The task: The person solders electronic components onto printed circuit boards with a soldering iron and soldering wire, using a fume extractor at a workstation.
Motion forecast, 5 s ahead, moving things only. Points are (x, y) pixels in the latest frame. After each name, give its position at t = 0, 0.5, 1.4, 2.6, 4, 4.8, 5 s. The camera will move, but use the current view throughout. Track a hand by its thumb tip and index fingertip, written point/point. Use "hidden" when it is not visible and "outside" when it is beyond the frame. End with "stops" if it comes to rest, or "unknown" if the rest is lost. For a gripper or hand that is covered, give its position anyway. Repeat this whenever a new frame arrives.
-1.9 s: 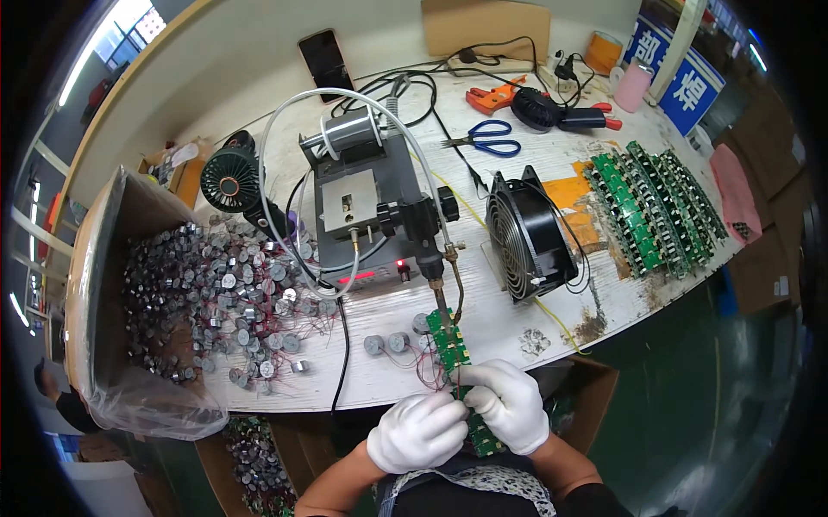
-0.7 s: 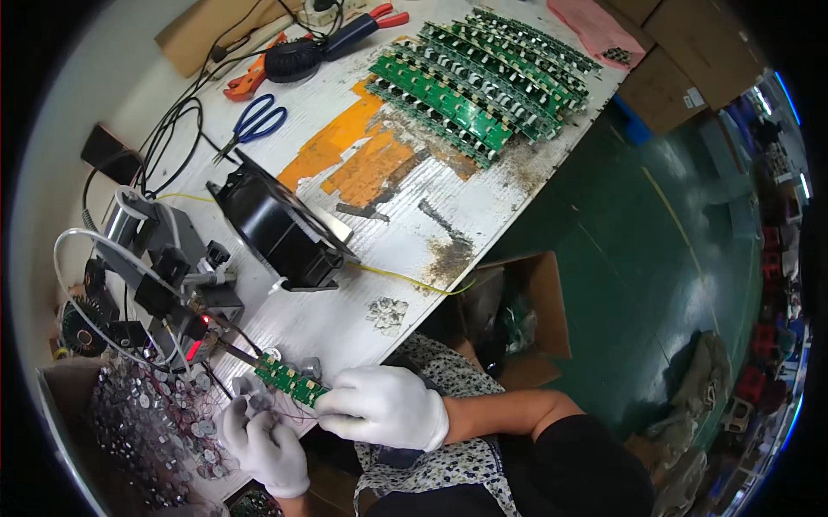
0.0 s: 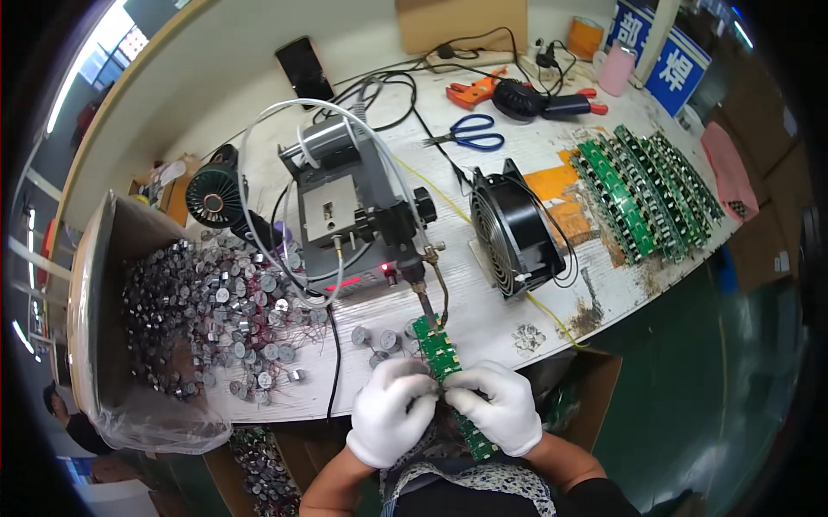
green circuit board strip with wired components: (452, 384) (462, 375) (458, 381) (469, 384) (469, 386) stops
left hand: (424, 392)/(425, 381) (423, 364)/(416, 357) (417, 347)/(410, 344) (432, 345)/(427, 342) (432, 345)/(425, 346) (430, 348)/(423, 352) (427, 351)/(424, 352)
right hand: (454, 394)/(453, 382) (469, 380)/(462, 355) (464, 388)/(460, 362) (472, 396)/(473, 374) stops

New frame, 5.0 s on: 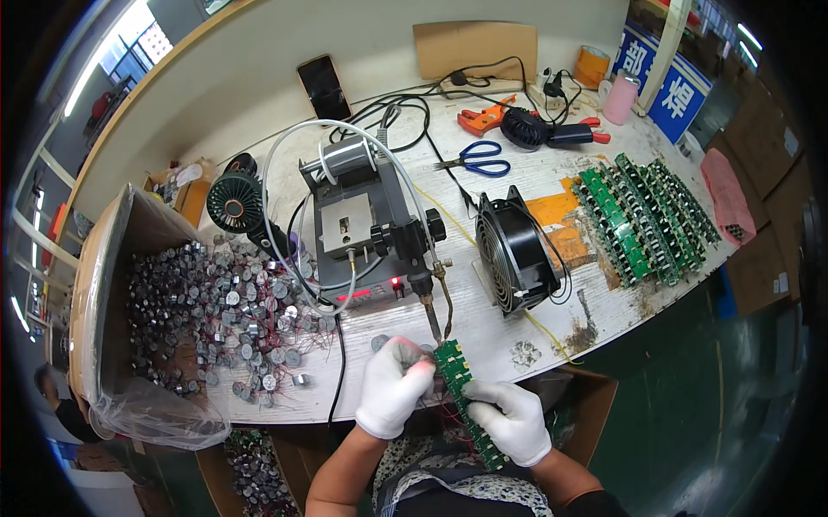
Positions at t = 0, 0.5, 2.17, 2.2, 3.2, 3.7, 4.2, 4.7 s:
green circuit board strip with wired components: (467, 403) (465, 405) (420, 468) (421, 465) (449, 457) (436, 455) (416, 444) (414, 435)
left hand: (426, 364)/(423, 364) (424, 365)/(421, 363) (387, 457)/(383, 452) (387, 457)/(386, 454) (408, 463)/(414, 463) (419, 458)/(425, 467) (418, 440)/(431, 448) (421, 434)/(424, 431)
right hand: (473, 410)/(469, 391) (469, 409)/(464, 388) (455, 478)/(441, 444) (461, 475)/(445, 441) (483, 457)/(472, 448) (450, 463)/(444, 437) (431, 452)/(431, 443) (430, 447)/(431, 437)

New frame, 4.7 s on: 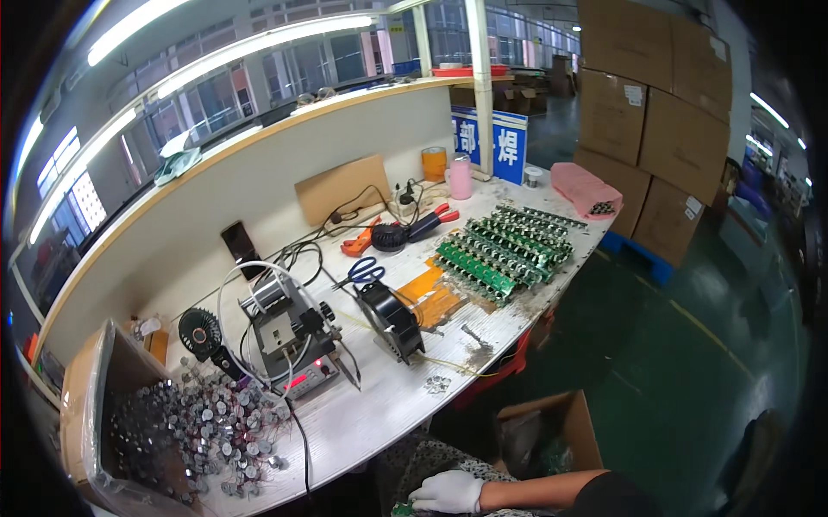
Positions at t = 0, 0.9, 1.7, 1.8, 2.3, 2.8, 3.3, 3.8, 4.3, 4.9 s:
green circuit board strip with wired components: (404, 509) (408, 509) (410, 508) (411, 510) (413, 506) (414, 506) (415, 502) (417, 500) (425, 486) (420, 484)
left hand: (415, 511)/(418, 509) (416, 504)/(419, 501) (429, 507)/(427, 507) (434, 509)/(433, 511) (419, 506)/(423, 505) (424, 503)/(424, 495) (419, 498)/(427, 499) (426, 496)/(429, 497) (439, 489)/(444, 487) (444, 488)/(436, 482)
right hand: (416, 506)/(415, 501) (427, 502)/(422, 497) (425, 501)/(422, 497) (426, 506)/(418, 499) (433, 500)/(428, 496) (427, 500)/(424, 494) (436, 495)/(432, 487) (434, 493)/(433, 487) (443, 485)/(439, 469) (435, 482)/(428, 472)

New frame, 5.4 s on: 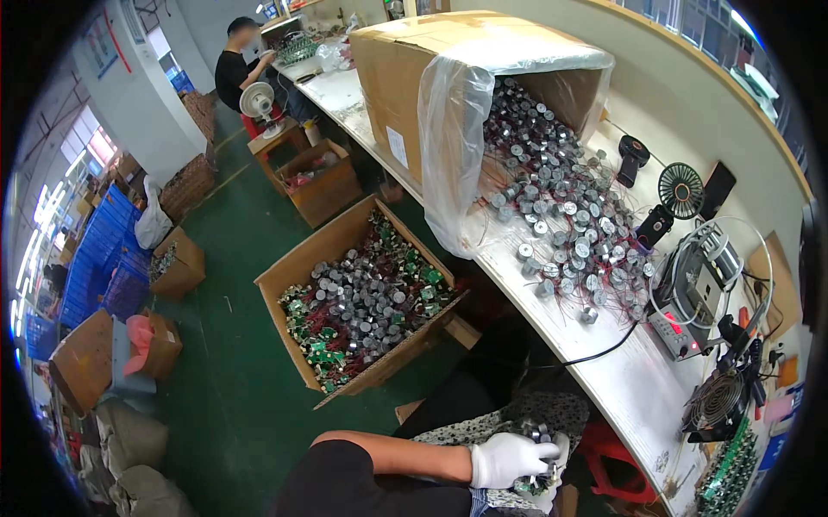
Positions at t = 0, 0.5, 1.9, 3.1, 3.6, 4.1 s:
green circuit board strip with wired components: (534, 472) (502, 421) hidden hidden hidden hidden
left hand: (528, 473)/(544, 467) (506, 443)/(513, 432) (310, 302)/(298, 291) (607, 335)/(602, 281) (584, 317)/(591, 286) (593, 311)/(602, 288)
right hand: (521, 468)/(550, 439) (514, 458)/(511, 452) (503, 427)/(503, 409) (703, 511)/(719, 500) unknown

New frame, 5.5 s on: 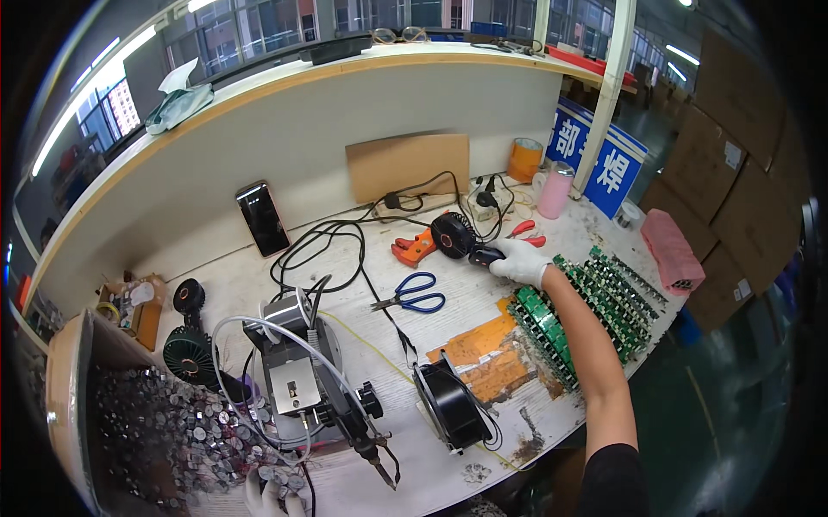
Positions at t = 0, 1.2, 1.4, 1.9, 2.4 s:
right hand: (492, 267)/(489, 254) (494, 279)/(489, 253) (513, 272)/(512, 244) (557, 372)/(570, 341) (559, 376)/(559, 352)

